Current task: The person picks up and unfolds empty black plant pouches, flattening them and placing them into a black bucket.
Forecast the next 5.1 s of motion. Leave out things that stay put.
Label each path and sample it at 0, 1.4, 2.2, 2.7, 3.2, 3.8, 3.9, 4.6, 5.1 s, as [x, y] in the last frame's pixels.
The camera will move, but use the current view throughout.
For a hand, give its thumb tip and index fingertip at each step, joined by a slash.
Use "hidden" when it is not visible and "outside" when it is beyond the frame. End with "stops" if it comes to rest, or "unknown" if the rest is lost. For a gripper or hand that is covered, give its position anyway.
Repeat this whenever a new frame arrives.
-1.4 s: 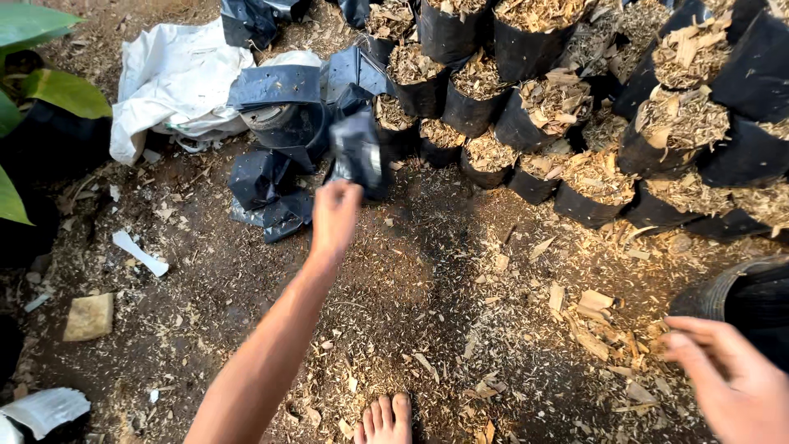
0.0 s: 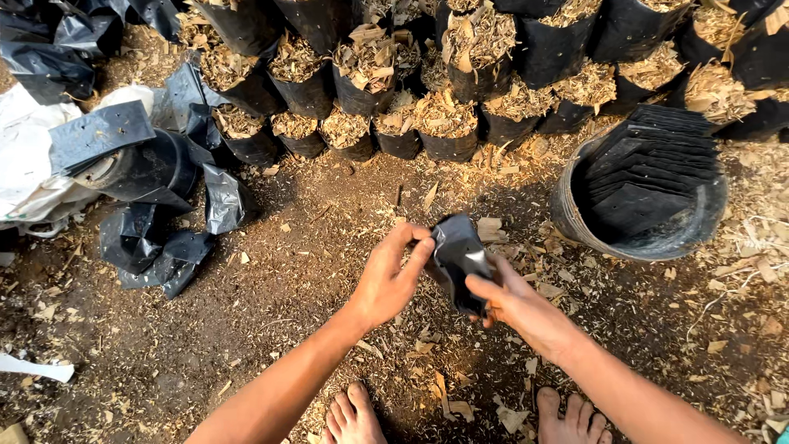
black plastic plant pouch: [461, 261] [456, 254] [481, 315] [473, 252] [482, 250] [477, 269] [474, 267] [481, 291] [474, 273]
left hand: [430, 247]/[429, 245] [426, 242]/[416, 210] [480, 302]/[474, 284] [461, 285]/[449, 248] [443, 251]/[447, 247] [435, 248]/[428, 256] [431, 247]/[424, 256] [474, 282]/[470, 253] [453, 267]/[435, 267]
right hand: [469, 282]/[474, 258] [509, 269]/[510, 267] [509, 281]/[519, 270] [522, 259]/[519, 249] [547, 242]/[544, 234] [532, 257]/[521, 241] [535, 261]/[523, 249] [509, 256]/[504, 249] [509, 251]/[512, 248]

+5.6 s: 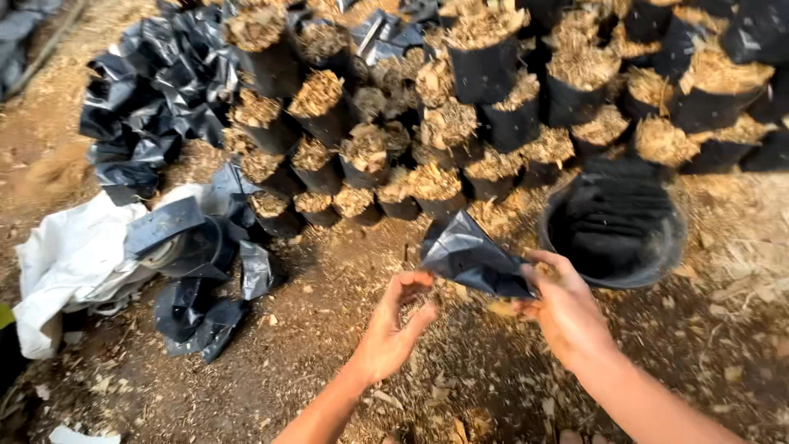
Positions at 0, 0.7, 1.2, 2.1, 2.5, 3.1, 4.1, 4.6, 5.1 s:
black plastic plant pouch: [473, 258] [465, 288] [434, 281] [460, 327] [474, 350] [461, 345] [459, 286] [451, 300] [447, 317]
left hand: [427, 309]/[427, 290] [441, 284]/[434, 283] [406, 279]/[400, 276] [404, 278]/[395, 268] [459, 320]/[456, 301] [456, 313]/[444, 322] [444, 288]/[469, 296] [473, 319]/[497, 324] [410, 278]/[440, 278]
right hand: [536, 271]/[527, 256] [495, 285]/[480, 273] [502, 291]/[490, 278] [460, 363]/[469, 365] [490, 325]/[485, 315] [473, 308]/[476, 320] [490, 330]/[490, 292] [486, 346]/[480, 362] [477, 358]/[463, 372]

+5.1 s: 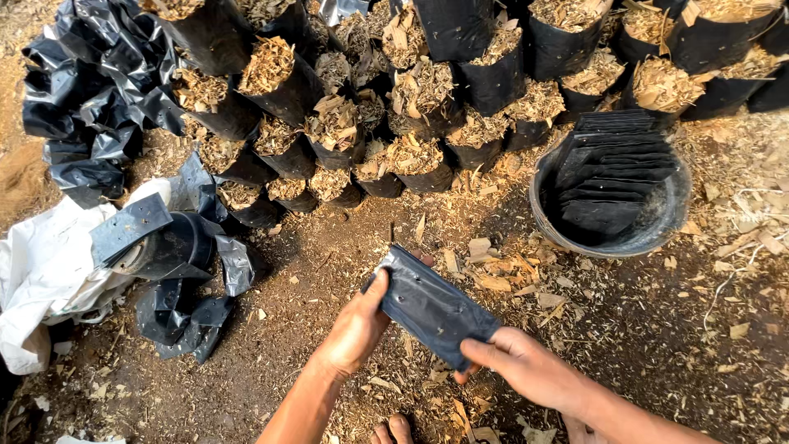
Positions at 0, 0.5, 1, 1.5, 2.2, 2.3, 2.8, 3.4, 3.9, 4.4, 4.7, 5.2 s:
black plastic plant pouch: [432, 307] [447, 298] [444, 311] [438, 286] [601, 223] [617, 203] [622, 207] hidden hidden hidden hidden hidden
stack of flattened black pouches: [610, 173] [610, 173] [610, 173] [610, 173] [610, 173] [610, 173] [610, 173] [610, 173] [610, 173] [610, 173] [622, 155] [635, 156]
left hand: [385, 270]/[422, 265] [310, 261]/[333, 236] [439, 308]/[463, 326] [394, 262]/[422, 262] [310, 269]/[334, 255] [317, 264]/[333, 253] [623, 287]/[637, 253] [625, 275]/[610, 248] [590, 292]/[608, 246] [600, 282]/[595, 246] [590, 257]/[583, 237] [610, 205]/[573, 139]
right hand: [467, 348]/[454, 362] [485, 325]/[469, 305] [475, 323]/[483, 259] [459, 321]/[458, 352] [655, 214]/[653, 207] [680, 185]/[687, 176] [663, 186]/[661, 172] [637, 210]/[648, 182] [625, 174]/[658, 89] [599, 226]/[601, 221] [569, 199]/[578, 199] [629, 216]/[654, 209]

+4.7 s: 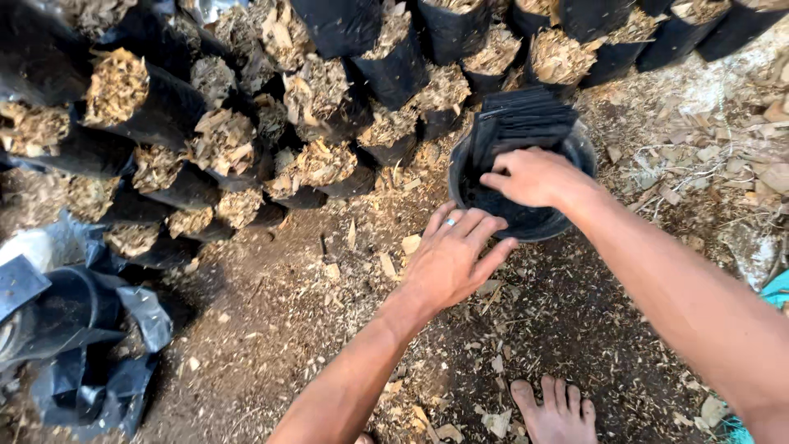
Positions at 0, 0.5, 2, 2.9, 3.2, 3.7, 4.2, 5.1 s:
stack of flattened black pouches: [521, 133] [530, 138] [518, 130] [511, 136] [517, 130] [525, 130] [503, 125] [517, 130]
left hand: [505, 249]/[497, 228] [515, 193]/[467, 130] [532, 148]/[472, 106] [462, 127]/[488, 133] [507, 137]/[470, 143] [572, 155]/[539, 95] [516, 157]/[472, 81] [526, 159]/[467, 138]
right hand: [480, 186]/[490, 183] [535, 199]/[556, 188] [517, 177]/[553, 105] [509, 193]/[526, 136] [526, 183]/[550, 134] [515, 167]/[497, 163] [514, 148]/[530, 145] [521, 175]/[543, 128]

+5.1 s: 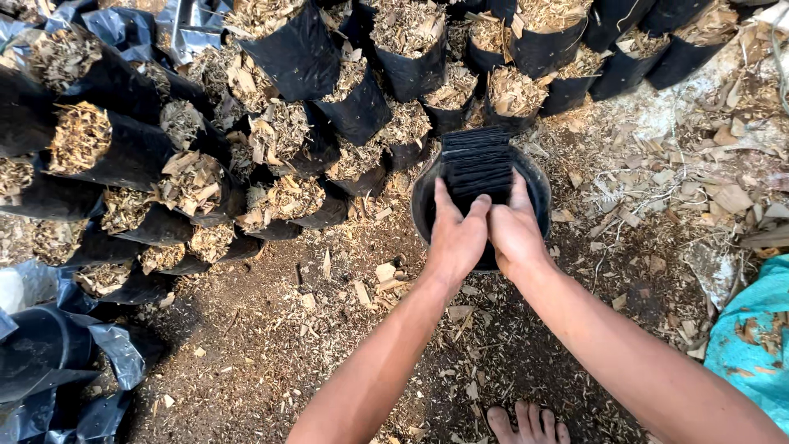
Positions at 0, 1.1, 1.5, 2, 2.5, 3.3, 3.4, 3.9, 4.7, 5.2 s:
stack of flattened black pouches: [477, 168] [456, 167] [454, 163] [461, 161] [463, 156] [463, 157] [465, 157] [462, 156] [468, 167] [474, 166]
left hand: [485, 197]/[431, 176] [480, 184]/[417, 172] [474, 183]/[411, 169] [450, 185]/[419, 166] [451, 182]/[418, 169] [459, 180]/[443, 182] [458, 180]/[441, 182] [457, 179]/[443, 182] [232, 351]/[243, 331] [125, 410]/[112, 399]
right hand: [486, 209]/[505, 163] [477, 197]/[487, 154] [478, 191]/[488, 152] [474, 177]/[490, 174] [478, 165]/[472, 175] [480, 166]/[475, 177] [479, 169]/[466, 186] [479, 155]/[469, 172] [497, 148]/[510, 192] [504, 149]/[510, 173]

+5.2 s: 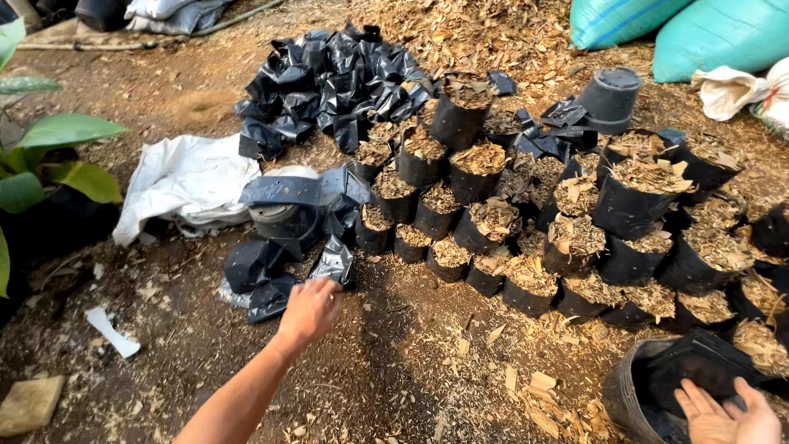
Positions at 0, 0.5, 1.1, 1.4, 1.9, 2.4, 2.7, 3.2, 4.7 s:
black plastic plant pouch: [251, 263] [251, 263] [251, 263] [251, 263] [255, 257] [493, 241] [514, 321] [508, 340] [517, 314]
left hand: [340, 301]/[338, 287] [273, 295]/[255, 273] [285, 284]/[266, 276] [280, 283]/[268, 270] [281, 270]/[269, 250] [525, 201]/[505, 199] [540, 303]/[530, 295] [507, 294]/[502, 294] [524, 288]/[536, 287]
right hand: [733, 382]/[711, 405] [702, 368]/[701, 374] [682, 384]/[689, 391] [694, 381]/[703, 397] [706, 390]/[714, 401] [575, 250]/[580, 239] [585, 335]/[594, 332] [564, 319]/[568, 321] [559, 315]/[551, 315]

